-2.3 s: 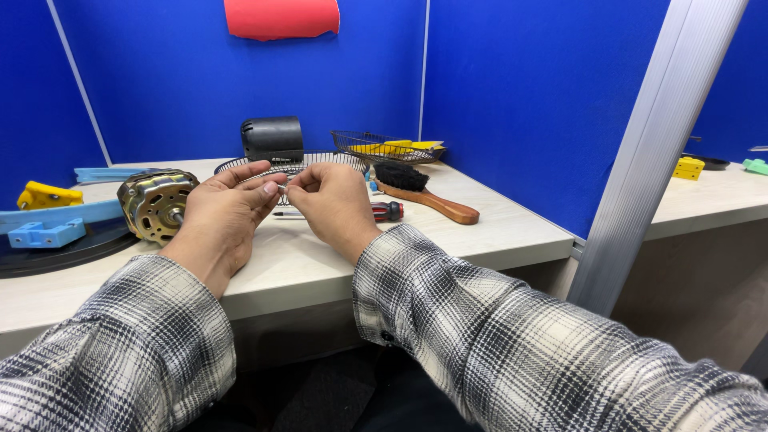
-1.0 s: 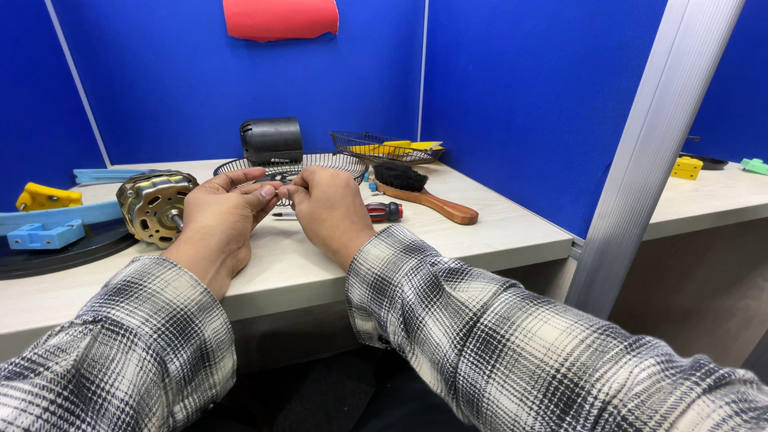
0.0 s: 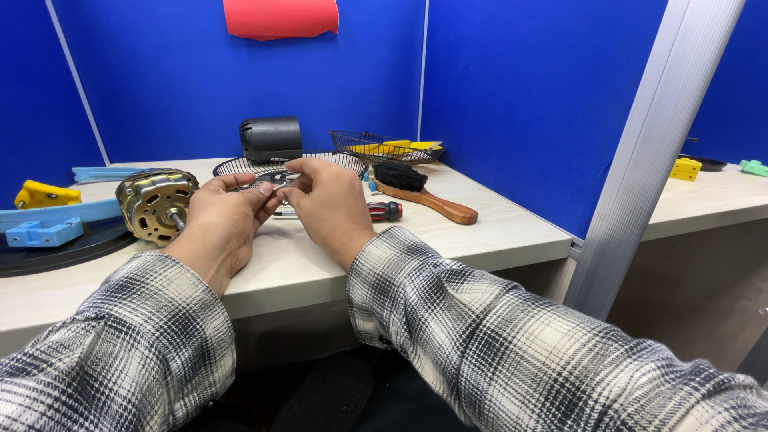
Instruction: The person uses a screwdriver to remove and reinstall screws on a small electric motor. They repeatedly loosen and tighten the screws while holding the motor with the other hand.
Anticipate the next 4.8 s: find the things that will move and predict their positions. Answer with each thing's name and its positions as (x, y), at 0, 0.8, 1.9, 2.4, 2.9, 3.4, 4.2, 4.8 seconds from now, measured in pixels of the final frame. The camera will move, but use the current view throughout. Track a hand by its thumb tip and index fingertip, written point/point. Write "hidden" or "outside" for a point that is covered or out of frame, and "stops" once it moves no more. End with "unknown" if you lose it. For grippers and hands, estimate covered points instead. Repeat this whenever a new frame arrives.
right hand: (287, 186)/(290, 168) (283, 179)/(296, 197) stops

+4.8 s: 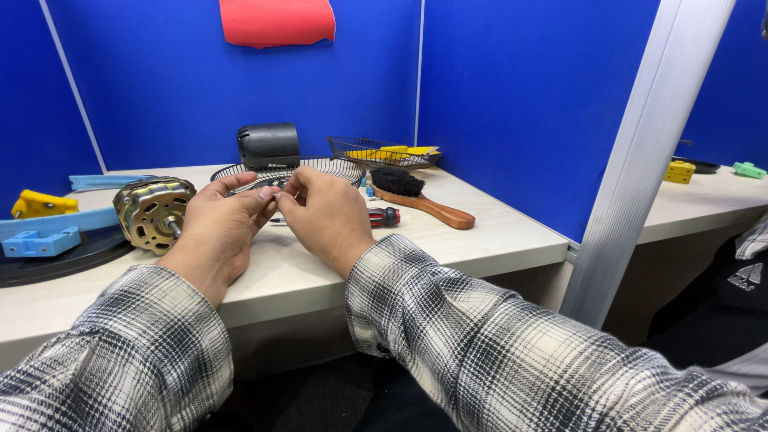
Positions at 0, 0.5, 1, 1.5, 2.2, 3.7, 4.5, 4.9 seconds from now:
brass-colored electric motor: (154, 214) (154, 214) (154, 214) (167, 214) (230, 211) (209, 209) (215, 213) (218, 213)
red and black screwdriver: (374, 217) (374, 217) (374, 217) (374, 217) (374, 217) (292, 214) (298, 227) (300, 226)
small silver screw with nut: (280, 192) (284, 194) hidden hidden hidden (379, 212) hidden hidden
left hand: (264, 189)/(254, 178) (265, 187)/(256, 176) (262, 173)/(238, 149) (166, 217)/(121, 178) (253, 219)/(215, 169) (240, 203)/(205, 180) (238, 206)/(216, 183) (242, 207)/(217, 184)
right hand: (280, 195)/(292, 201) (280, 200)/(291, 193) (305, 174)/(312, 180) (358, 189)/(366, 199) (310, 212)/(312, 211) (279, 223)/(283, 233) (286, 206)/(290, 237) (292, 203)/(294, 233)

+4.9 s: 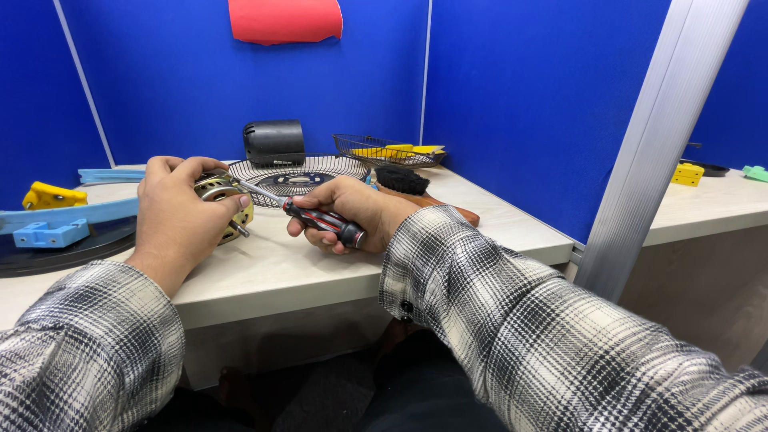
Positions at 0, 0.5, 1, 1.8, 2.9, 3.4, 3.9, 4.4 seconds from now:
red and black screwdriver: (307, 216) (310, 217) (313, 210) (272, 195) (302, 212) (303, 202) (292, 180) (297, 176)
right hand: (297, 196)/(298, 226) (299, 195)/(302, 225) (300, 192)/(301, 219) (285, 217)/(317, 223) (273, 206)/(281, 229) (291, 192)/(297, 204) (297, 173)/(315, 184) (303, 162)/(322, 148)

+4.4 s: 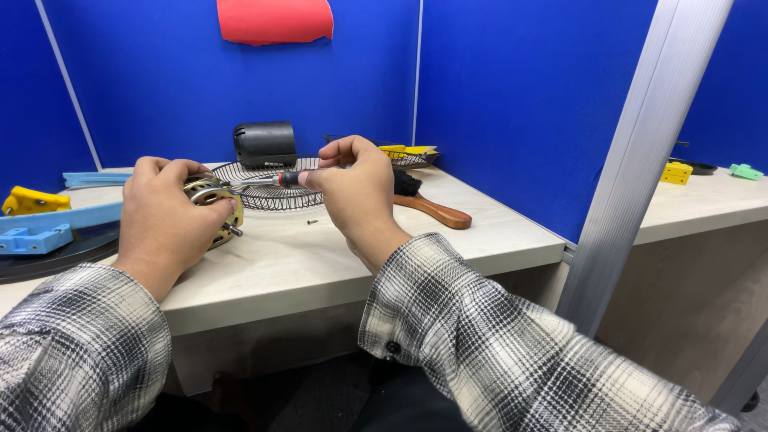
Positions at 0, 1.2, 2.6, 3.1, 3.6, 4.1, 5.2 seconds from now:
red and black screwdriver: (289, 179) (296, 178) (304, 178) (304, 181) (304, 184) (305, 194) (282, 208)
right hand: (296, 164)/(315, 150) (311, 162)/(351, 141) (330, 168)/(354, 175) (332, 158)/(335, 169) (327, 174)/(351, 179) (331, 181)/(357, 183) (295, 215)/(298, 204)

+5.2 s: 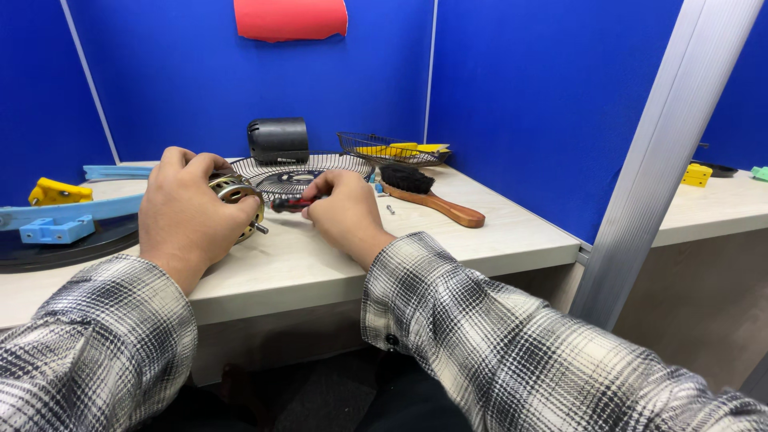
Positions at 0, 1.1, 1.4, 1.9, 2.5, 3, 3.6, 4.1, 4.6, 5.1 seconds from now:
left hand: (253, 202)/(226, 181) (257, 194)/(240, 179) (256, 196)/(235, 178) (257, 196)/(234, 182) (257, 197)/(236, 180) (259, 198)/(240, 175) (259, 195)/(234, 178) (258, 198)/(238, 178) (260, 196)/(239, 167) (260, 194)/(234, 165)
right hand: (306, 211)/(309, 200) (261, 178)/(264, 189) stops

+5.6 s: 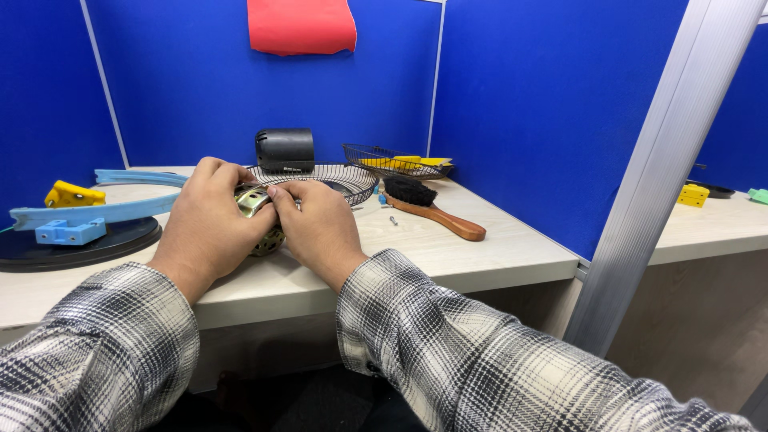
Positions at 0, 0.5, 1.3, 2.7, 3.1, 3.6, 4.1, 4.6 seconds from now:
small silver screw: (298, 203) (298, 204) (297, 202) (298, 200) (277, 195) hidden hidden hidden
left hand: (270, 204)/(247, 184) (270, 204)/(250, 182) (271, 204)/(250, 182) (274, 205)/(248, 181) (276, 211)/(248, 183) (280, 217)/(256, 185) (283, 212)/(260, 183) (162, 204)/(175, 190)
right hand: (273, 187)/(275, 197) (273, 187)/(274, 195) (273, 185)/(274, 194) (279, 188)/(273, 186) (282, 187)/(280, 191) (279, 185)/(284, 201) (288, 186)/(293, 199) (307, 191)/(305, 200)

